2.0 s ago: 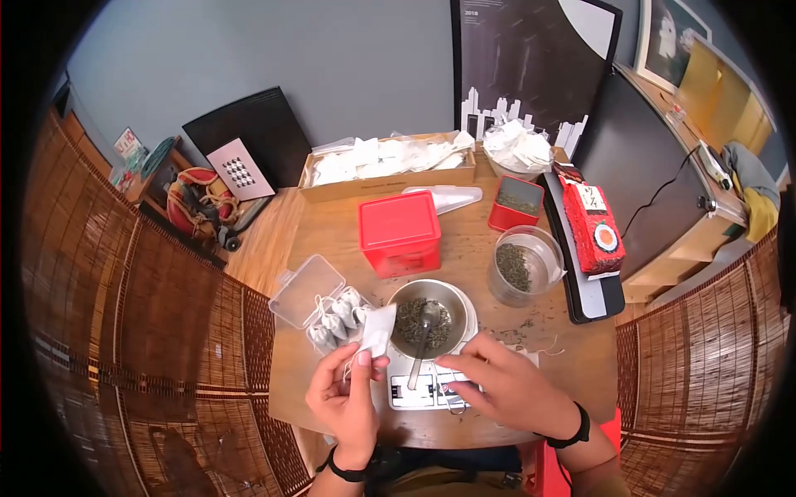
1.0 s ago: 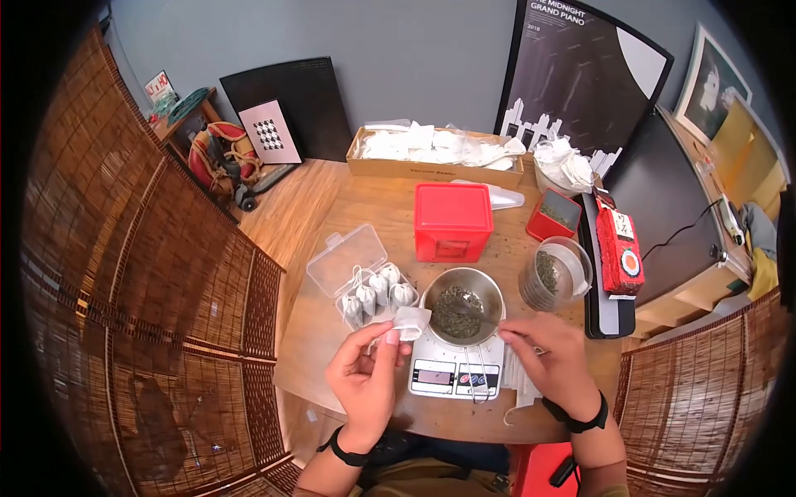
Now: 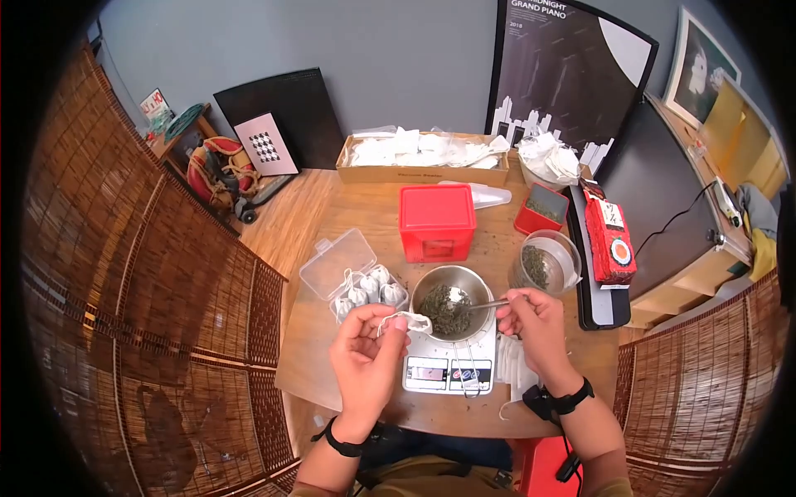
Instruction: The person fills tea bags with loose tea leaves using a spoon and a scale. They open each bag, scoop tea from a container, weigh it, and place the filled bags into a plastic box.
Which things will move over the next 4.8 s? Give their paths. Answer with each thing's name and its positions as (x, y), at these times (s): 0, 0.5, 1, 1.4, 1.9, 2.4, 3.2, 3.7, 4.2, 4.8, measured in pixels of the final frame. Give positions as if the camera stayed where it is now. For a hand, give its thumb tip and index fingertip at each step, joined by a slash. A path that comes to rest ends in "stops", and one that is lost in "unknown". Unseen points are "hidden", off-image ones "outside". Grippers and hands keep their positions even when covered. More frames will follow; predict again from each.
metal spoon: (480, 306) (501, 289) (508, 288) (493, 287) (478, 304) (488, 321) (487, 306) (487, 309) (496, 290) (474, 299)
white drawstring tea bag: (417, 323) (444, 313) (459, 312) (458, 313) (447, 314) (438, 310) (431, 310) (430, 306) (442, 312) (436, 316)
left hand: (399, 319)/(398, 309) (433, 304)/(435, 293) (452, 301)/(455, 289) (451, 301)/(455, 289) (442, 303)/(443, 285) (424, 302)/(425, 283) (418, 304)/(418, 286) (413, 302)/(412, 285) (430, 305)/(428, 281) (423, 300)/(423, 272)
right hand: (510, 293)/(501, 297) (552, 277)/(540, 281) (562, 265)/(550, 272) (543, 266)/(533, 270) (519, 316)/(521, 306) (533, 320)/(532, 317) (516, 305)/(517, 303) (525, 291)/(516, 294) (553, 267)/(541, 273) (522, 306)/(517, 299)

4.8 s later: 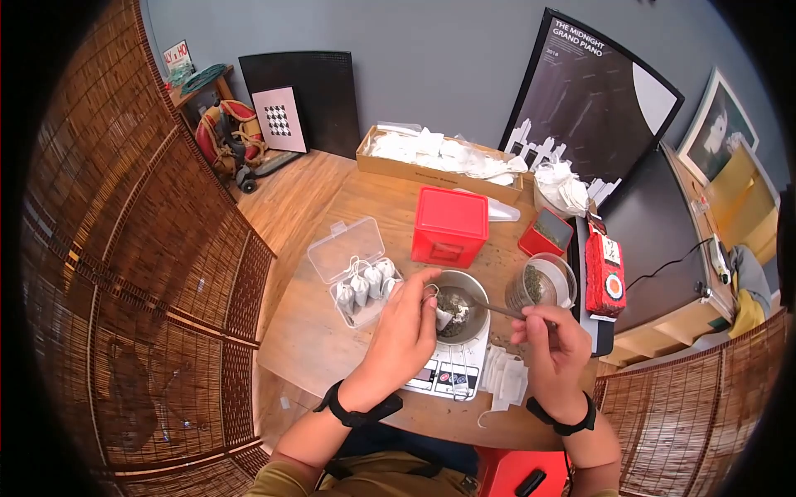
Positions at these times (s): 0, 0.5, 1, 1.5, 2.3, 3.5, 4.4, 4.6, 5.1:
left hand: (432, 299)/(437, 272) (422, 297)/(423, 269) (417, 294)/(418, 266) (434, 302)/(435, 274) (435, 302)/(442, 275) (422, 295)/(420, 267) (433, 301)/(435, 274) stops
right hand: (528, 319)/(524, 312) (523, 306)/(518, 301) (504, 310)/(494, 310) (539, 297)/(528, 299) (524, 319)/(523, 314) (517, 305)/(507, 308) (536, 307)/(526, 302) (529, 321)/(521, 314) (523, 340)/(521, 332)

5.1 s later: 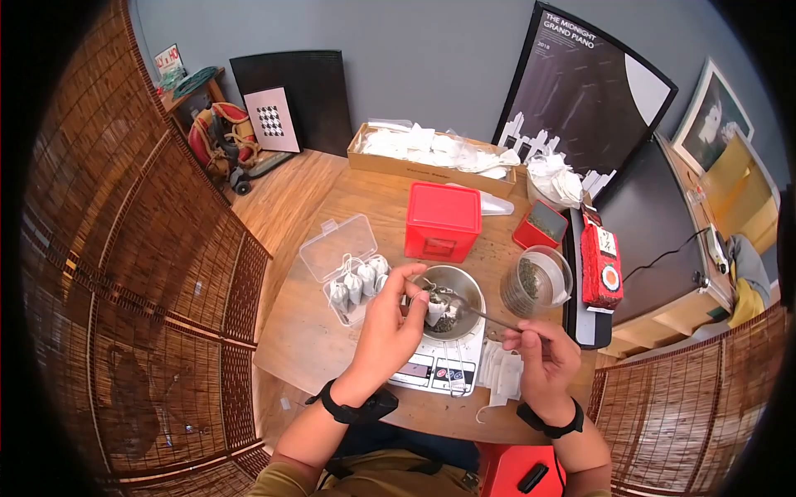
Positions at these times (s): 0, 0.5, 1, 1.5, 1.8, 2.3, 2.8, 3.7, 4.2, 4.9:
metal spoon: (476, 312) (480, 316) (472, 296) (476, 307) (470, 314) (490, 301) (484, 296) (467, 316) (466, 318) (494, 295)
left hand: (425, 296)/(424, 270) (422, 297)/(425, 271) (413, 291)/(411, 266) (411, 288)/(406, 263) (411, 289)/(406, 264) (428, 300)/(431, 276) (431, 301)/(434, 275) (415, 292)/(413, 269) (411, 291)/(409, 267) (432, 304)/(434, 278)
right hand: (518, 334)/(515, 327) (513, 334)/(509, 324) (499, 312)/(496, 304) (507, 306)/(503, 305) (500, 305)/(492, 308) (535, 294)/(525, 296) (534, 289)/(522, 290) (486, 324)/(479, 318) (500, 310)/(492, 313) (542, 291)/(533, 294)

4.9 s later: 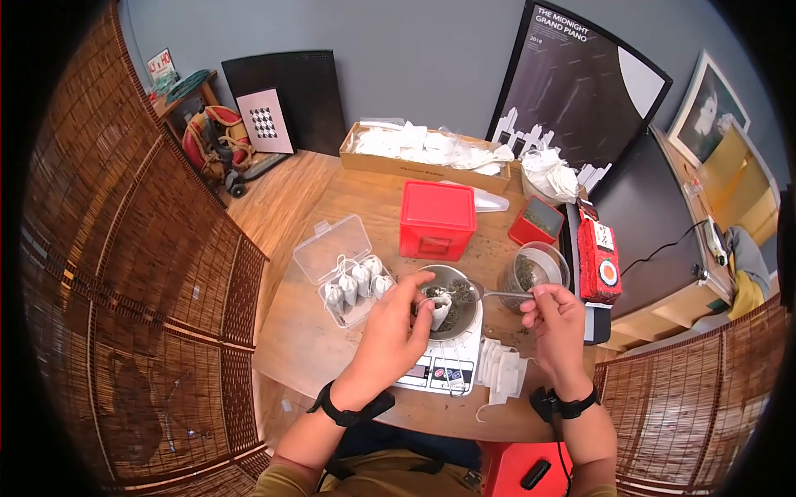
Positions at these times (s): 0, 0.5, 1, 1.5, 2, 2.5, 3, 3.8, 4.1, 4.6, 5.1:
metal spoon: (490, 293) (480, 295) (480, 303) (479, 304) (446, 301) (443, 301) (449, 305) (463, 322) stops
white drawstring tea bag: (440, 309) (439, 314) (438, 314) (436, 312) (436, 318) (438, 319) (438, 320) (352, 298) (366, 299) (371, 290) (371, 290)
left hand: (427, 304)/(429, 277) (425, 303)/(429, 275) (424, 303)/(427, 274) (420, 306)/(424, 278) (426, 316)/(432, 306) (418, 315)/(422, 309) (424, 315)/(428, 313) (316, 293)/(323, 293) (350, 279)/(351, 279) (352, 281)/(356, 265) (367, 303)/(365, 280)
right hand: (539, 288)/(530, 291) (529, 293)/(521, 290) (521, 319)/(515, 309) (512, 321)/(513, 314) (458, 336)/(457, 319) (458, 323)/(458, 315) (451, 339)/(455, 315) (464, 372)/(474, 355) (501, 367)/(510, 356) (522, 361)/(527, 350) (515, 392)/(523, 383)

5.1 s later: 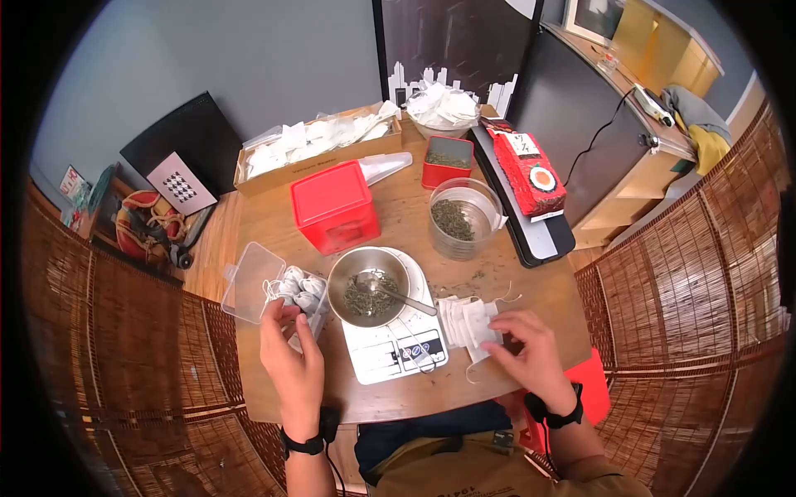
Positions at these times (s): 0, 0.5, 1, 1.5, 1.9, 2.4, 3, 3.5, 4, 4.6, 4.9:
white drawstring tea bag: (485, 323) (490, 331) (456, 440) (453, 424) (442, 402) (444, 380) (420, 386) (373, 387) (368, 366) (358, 352) (354, 343)
left hand: (299, 319)/(286, 299) (390, 401)/(370, 383) (452, 457)/(456, 437) (455, 435)/(457, 424) (441, 421)/(438, 402) (435, 396)/(433, 385) (418, 403)/(409, 398) (371, 398)/(362, 386) (352, 377)/(351, 372) (338, 359)/(337, 354) (338, 352)/(339, 350)
right hand: (490, 343)/(495, 330) (504, 347)/(501, 343) (481, 441)/(473, 439) (477, 442)/(477, 434) (444, 423)/(448, 408) (451, 393)/(450, 384) (430, 399)/(430, 393) (383, 393)/(380, 388) (414, 345)/(426, 323) (421, 301)/(418, 290) (418, 305)/(416, 297)

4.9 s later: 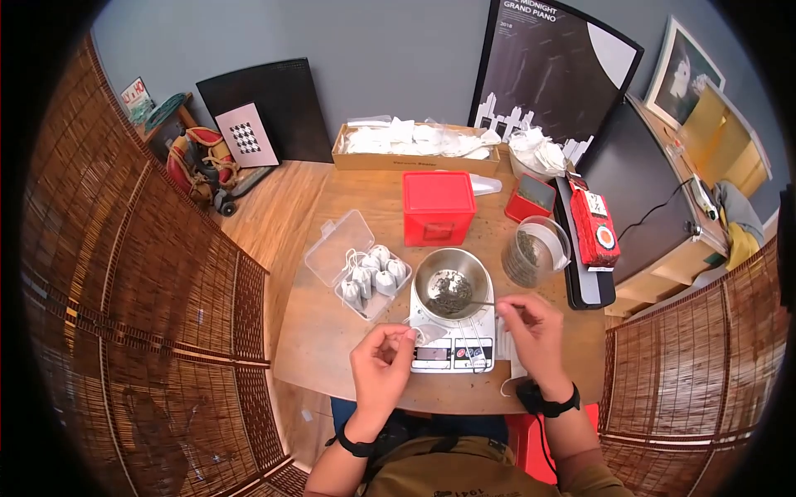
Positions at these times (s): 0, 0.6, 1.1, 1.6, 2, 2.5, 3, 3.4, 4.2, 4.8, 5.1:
metal spoon: (475, 303) (475, 300) (478, 292) (490, 284) (508, 272) (497, 268) (484, 274) (479, 272) (477, 294) (475, 292) (503, 270)
white drawstring tea bag: (428, 329) (416, 321) (421, 315) (430, 303) (457, 286) (459, 293) (453, 292) (442, 286) (437, 280) (433, 280) (452, 290)
left hand: (413, 333)/(412, 331) (406, 321)/(404, 320) (409, 307)/(411, 302) (416, 293)/(413, 289) (445, 274)/(443, 272) (450, 274)/(449, 273) (439, 275)/(439, 270) (431, 273)/(429, 265) (424, 268)/(418, 256) (419, 268)/(412, 256) (446, 279)/(436, 264)
right hand: (496, 310)/(495, 303) (502, 294)/(498, 298) (508, 284)/(501, 289) (526, 275)/(520, 278) (552, 259)/(542, 266) (530, 255)/(525, 259) (512, 278)/(514, 274) (511, 275)/(510, 273) (504, 281)/(499, 286) (508, 277)/(503, 284) (542, 258)/(538, 265)

